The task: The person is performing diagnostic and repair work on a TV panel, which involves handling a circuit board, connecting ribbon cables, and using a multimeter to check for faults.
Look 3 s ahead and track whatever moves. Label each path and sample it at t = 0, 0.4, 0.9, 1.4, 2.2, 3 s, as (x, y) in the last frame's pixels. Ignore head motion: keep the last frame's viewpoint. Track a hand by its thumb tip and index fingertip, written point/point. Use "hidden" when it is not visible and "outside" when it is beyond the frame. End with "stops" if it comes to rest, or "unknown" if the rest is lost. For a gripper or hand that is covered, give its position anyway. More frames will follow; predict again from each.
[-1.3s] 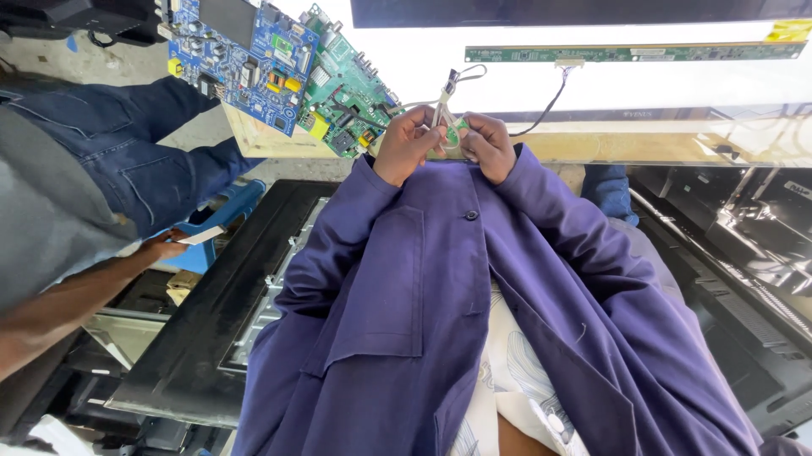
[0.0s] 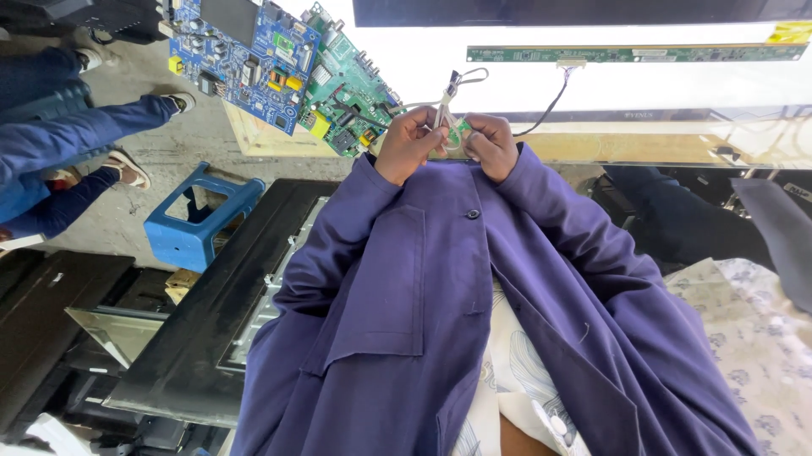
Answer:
right hand: (468, 134)/(467, 147) (466, 138)/(465, 150) (466, 139)/(465, 151) (464, 138)/(464, 151) (452, 136)/(451, 140) (453, 133)/(451, 131)

